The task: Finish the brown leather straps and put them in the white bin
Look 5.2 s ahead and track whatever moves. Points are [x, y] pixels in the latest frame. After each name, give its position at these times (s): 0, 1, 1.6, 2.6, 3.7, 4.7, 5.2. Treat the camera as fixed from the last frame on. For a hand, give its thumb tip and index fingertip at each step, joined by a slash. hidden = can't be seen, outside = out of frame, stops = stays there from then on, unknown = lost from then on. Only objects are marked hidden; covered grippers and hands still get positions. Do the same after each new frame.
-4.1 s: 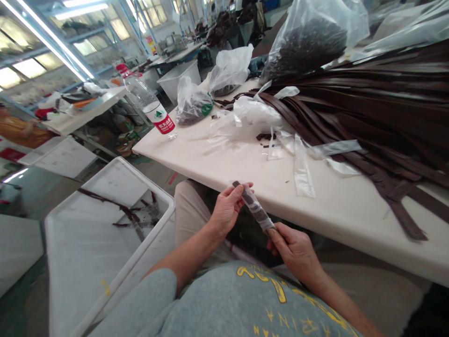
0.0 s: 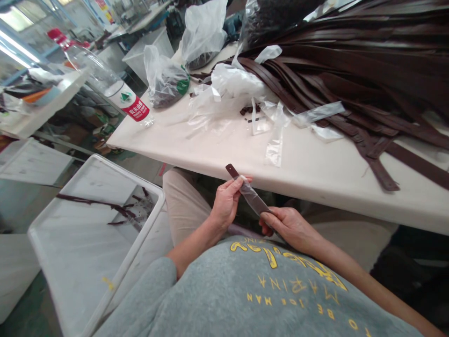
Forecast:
brown leather strap: [255, 201] [255, 196] [266, 210] [284, 212] [287, 221] [283, 215] hidden
clear plastic sleeve: [253, 198] [254, 195] [274, 218] [294, 220] [323, 253] hidden hidden
left hand: [244, 178]/[247, 180] [247, 179]/[254, 183] [241, 175]/[245, 176] [239, 175]/[238, 170] [275, 208]/[271, 203] [279, 207]/[272, 198] [254, 164]/[256, 165]
right hand: [260, 214]/[263, 228] [254, 203]/[255, 215] [274, 212]/[267, 225] [321, 239]/[324, 253] [285, 222]/[290, 228] [285, 215]/[279, 212] unknown

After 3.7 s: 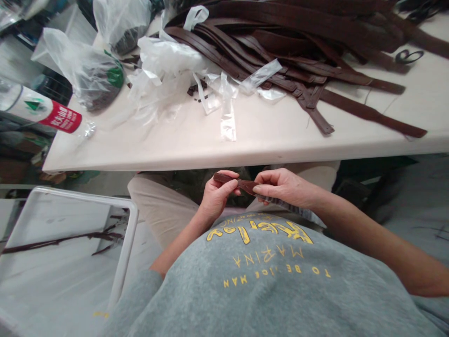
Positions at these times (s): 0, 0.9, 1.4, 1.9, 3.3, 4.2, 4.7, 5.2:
brown leather strap: [251, 189] [251, 183] hidden hidden [260, 168] [250, 174] [254, 176] [248, 179]
clear plastic sleeve: [284, 205] hidden hidden hidden [327, 190] [323, 193] hidden hidden
small brown keeper loop: hidden hidden hidden hidden [241, 163] [229, 166] [242, 170] [252, 180]
left hand: [237, 181]/[235, 177] [245, 178]/[240, 171] [210, 144]/[213, 144] [190, 90]/[194, 88] [242, 168]/[243, 160] [229, 163]/[229, 161] [240, 171]/[241, 166] [249, 180]/[250, 174]
right hand: [249, 191]/[256, 194] [251, 184]/[247, 182] unknown

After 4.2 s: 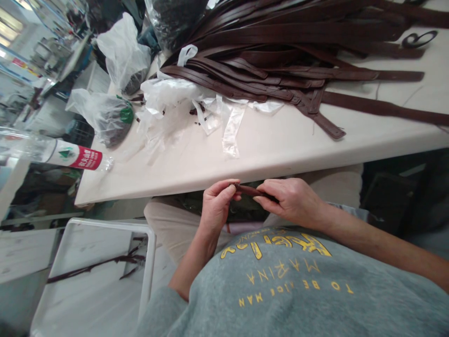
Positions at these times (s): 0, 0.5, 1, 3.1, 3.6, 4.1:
brown leather strap: [260, 194] [264, 194] [259, 197] [14, 314] hidden hidden
clear plastic sleeve: [347, 211] hidden hidden outside hidden hidden
small brown keeper loop: [236, 187] [251, 190] [263, 198] hidden hidden hidden
left hand: [235, 186]/[236, 182] [248, 192]/[249, 185] [260, 200]/[259, 193] outside unknown
right hand: [258, 195]/[259, 197] [258, 198]/[258, 196] [261, 201]/[263, 207] unknown

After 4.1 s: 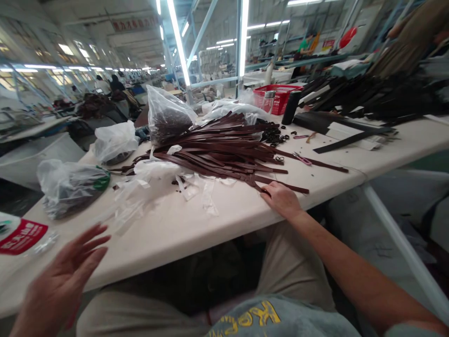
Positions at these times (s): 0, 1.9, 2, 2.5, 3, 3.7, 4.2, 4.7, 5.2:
brown leather strap: [260, 189] [258, 263] [252, 264] [232, 268] [240, 264] [241, 253] [246, 251] [250, 250] [253, 248]
small brown keeper loop: hidden hidden hidden hidden hidden hidden hidden [181, 192] [189, 202]
right hand: [263, 192]/[262, 192] [320, 242]/[319, 234] [273, 255]/[268, 247] [241, 267]/[246, 275] [224, 263]/[221, 260] [233, 256]/[232, 259] unknown

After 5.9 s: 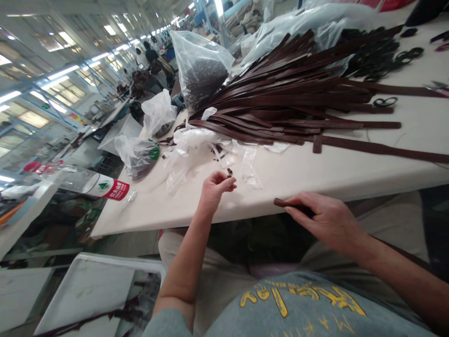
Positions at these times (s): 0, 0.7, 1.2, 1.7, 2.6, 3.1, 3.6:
brown leather strap: [309, 212] [297, 211] [295, 217] [290, 226] [287, 235] [286, 236] [280, 244]
small brown keeper loop: [230, 172] [260, 200] [267, 210] [257, 217] [266, 225] [264, 224] [291, 247]
left hand: [235, 179]/[226, 181] [258, 204]/[250, 201] [269, 215]/[263, 206] [257, 215]/[254, 214] [264, 225]/[262, 221] [264, 227]/[262, 222] [294, 254]/[286, 244]
right hand: [288, 207]/[286, 208] [275, 203]/[273, 207] [275, 212]/[273, 215] [277, 226]/[276, 223] [278, 239]/[279, 237] [290, 243]/[300, 253] [288, 250]/[298, 262]

